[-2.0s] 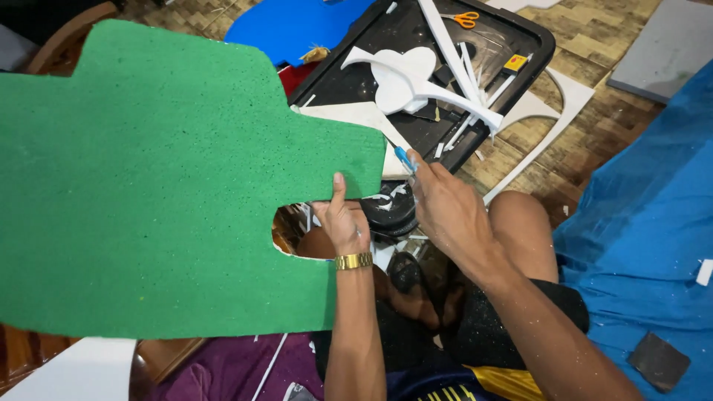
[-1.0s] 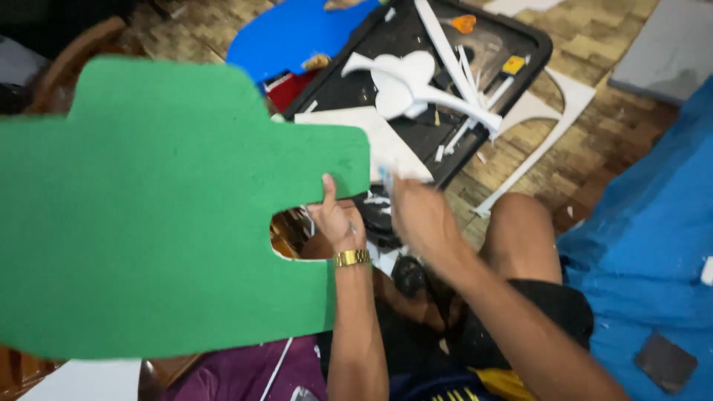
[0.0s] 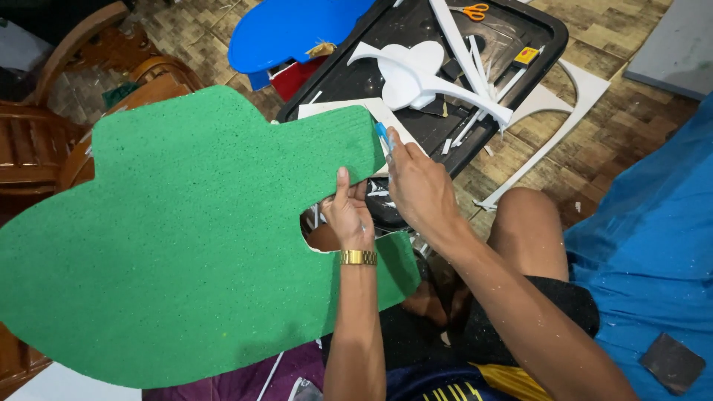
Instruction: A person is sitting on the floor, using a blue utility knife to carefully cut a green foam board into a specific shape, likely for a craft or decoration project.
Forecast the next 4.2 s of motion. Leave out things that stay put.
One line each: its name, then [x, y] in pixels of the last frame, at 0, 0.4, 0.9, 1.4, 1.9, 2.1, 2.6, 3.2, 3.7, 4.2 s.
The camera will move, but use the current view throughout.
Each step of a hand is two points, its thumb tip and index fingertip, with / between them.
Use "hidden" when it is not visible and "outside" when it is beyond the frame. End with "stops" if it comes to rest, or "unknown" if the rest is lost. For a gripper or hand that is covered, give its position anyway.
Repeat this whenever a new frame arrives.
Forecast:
green foam board cutout: [195, 245] [193, 244] [197, 245] [209, 229] [222, 213] [251, 219] [384, 176] [316, 59] [331, 91] [305, 97]
blue utility knife: [385, 141] [382, 141] [392, 169] [409, 197] [456, 161] [442, 129] outside [555, 17] [474, 192] [463, 236]
left hand: [340, 169]/[336, 170] [342, 170]/[336, 168] [341, 170]/[336, 170] [351, 169]/[347, 171] [374, 172]/[366, 171] [386, 154]/[383, 157] [274, 109]/[246, 61] [367, 229]/[350, 222] [314, 237]/[314, 222] [315, 227]/[302, 216]
right hand: [395, 159]/[391, 130] [392, 162]/[389, 131] [401, 196]/[396, 158] [414, 224]/[414, 190] [440, 167]/[446, 162] [427, 137]/[437, 128] outside outside [470, 172]/[467, 170] [447, 235]/[448, 250]

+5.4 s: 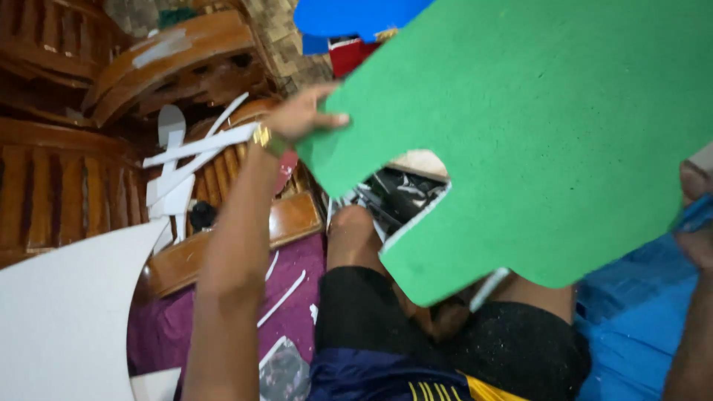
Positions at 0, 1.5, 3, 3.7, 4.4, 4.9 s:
green foam board cutout: [524, 123] [483, 132] [500, 178] [497, 178] stops
blue utility knife: [695, 214] [497, 240] [505, 40] [508, 52] [505, 58] [500, 65]
left hand: [350, 119]/[358, 91] [345, 99]/[337, 85] [454, 90]/[441, 88] stops
right hand: [689, 182]/[693, 176] [485, 248]/[476, 245] [538, 63]/[515, 32] [532, 81]/[520, 45] [519, 76]/[517, 49] [514, 89]/[512, 64]

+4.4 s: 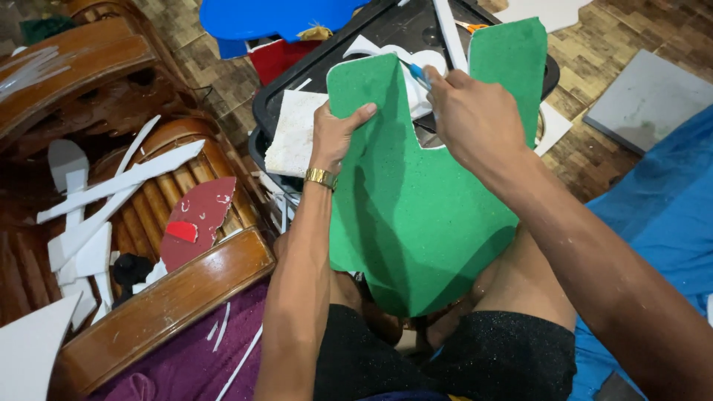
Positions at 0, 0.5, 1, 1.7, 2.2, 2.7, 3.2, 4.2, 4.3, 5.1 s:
green foam board cutout: [429, 195] [429, 195] [424, 198] [421, 203] [395, 202] [406, 206] [406, 208] [417, 200] [415, 197] [417, 192]
blue utility knife: [421, 77] [418, 83] [418, 89] [415, 90] [401, 90] [410, 95] stops
left hand: [373, 110]/[361, 108] [376, 108]/[360, 105] [377, 107]/[360, 101] [375, 108]/[357, 102] [347, 114]/[327, 98] [354, 112]/[340, 105] [351, 113]/[338, 107] [366, 107]/[350, 101] stops
right hand: [438, 96]/[432, 67] [434, 108]/[429, 81] [435, 117]/[428, 87] [433, 117]/[424, 93] [419, 126]/[410, 99] [419, 129]/[419, 95] [417, 130]/[421, 92] [425, 122]/[421, 110] [426, 121]/[421, 110] [422, 119]/[415, 97]

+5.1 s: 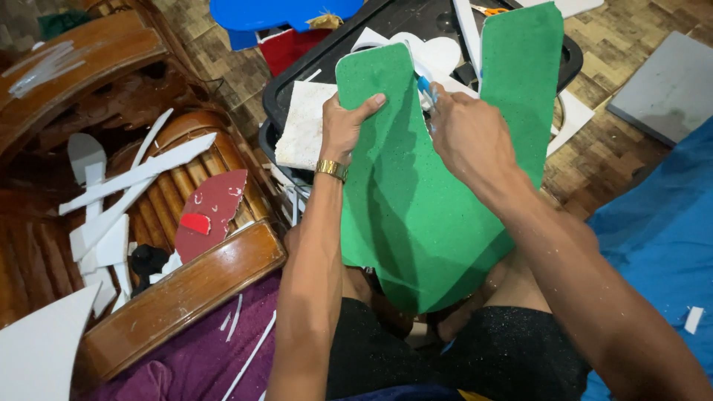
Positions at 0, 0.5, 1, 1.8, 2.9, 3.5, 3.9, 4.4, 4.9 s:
green foam board cutout: [435, 189] [435, 188] [434, 187] [432, 188] [429, 197] [433, 197] [429, 199] [430, 203] [436, 177]
blue utility knife: [427, 89] [423, 94] [423, 101] [426, 117] [428, 125] [426, 128] [423, 126] [427, 130] [444, 112]
left hand: [387, 100]/[368, 97] [387, 98]/[370, 96] [380, 99]/[369, 96] [380, 96]/[368, 95] [388, 129]/[343, 121] [384, 127]/[342, 120] [385, 129]/[343, 122] [385, 129]/[342, 122] [387, 100]/[332, 84]
right hand: [442, 114]/[435, 91] [437, 118]/[431, 95] [435, 123]/[433, 100] [439, 141]/[436, 118] [439, 139]/[436, 127] [437, 146]/[443, 148] [433, 140]/[434, 136] [436, 156]/[433, 132] [454, 142]/[450, 124]

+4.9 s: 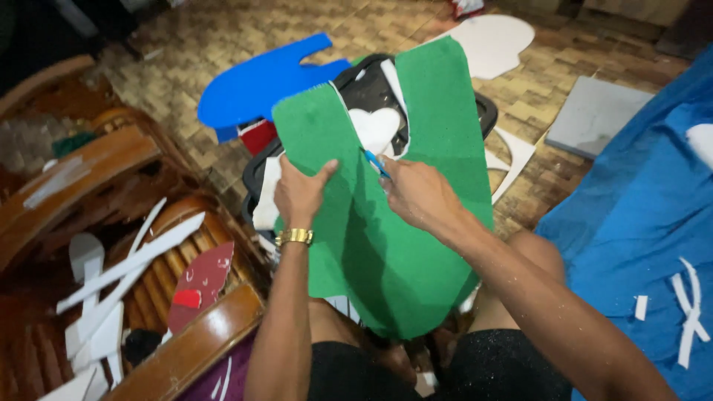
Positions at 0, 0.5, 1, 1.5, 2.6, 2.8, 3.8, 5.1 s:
green foam board cutout: [390, 217] [334, 147] [293, 253] [283, 241] [285, 253] stops
blue utility knife: [377, 165] [480, 115] [413, 241] [436, 247] stops
left hand: [337, 162]/[293, 157] outside [395, 140]/[355, 125] [428, 151]/[393, 144] stops
right hand: [388, 186]/[384, 173] [478, 129]/[470, 52] [415, 232]/[408, 204] [445, 248]/[433, 231] stops

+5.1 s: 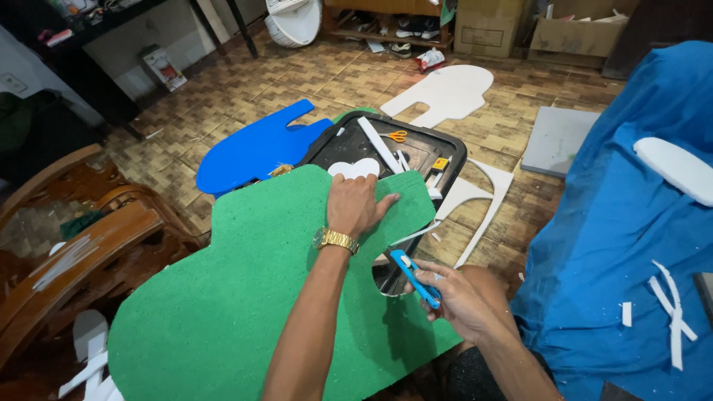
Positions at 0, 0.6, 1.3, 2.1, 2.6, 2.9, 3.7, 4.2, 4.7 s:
green foam board cutout: [276, 299] [274, 271] [279, 262] [286, 289] [288, 280] [288, 280] [288, 279] [283, 281] [285, 284]
left hand: [398, 193]/[368, 191] [393, 195]/[362, 189] [393, 198]/[361, 196] [399, 197]/[372, 187] [407, 188]/[377, 185] [408, 187]/[377, 186] [402, 213]/[375, 180] stops

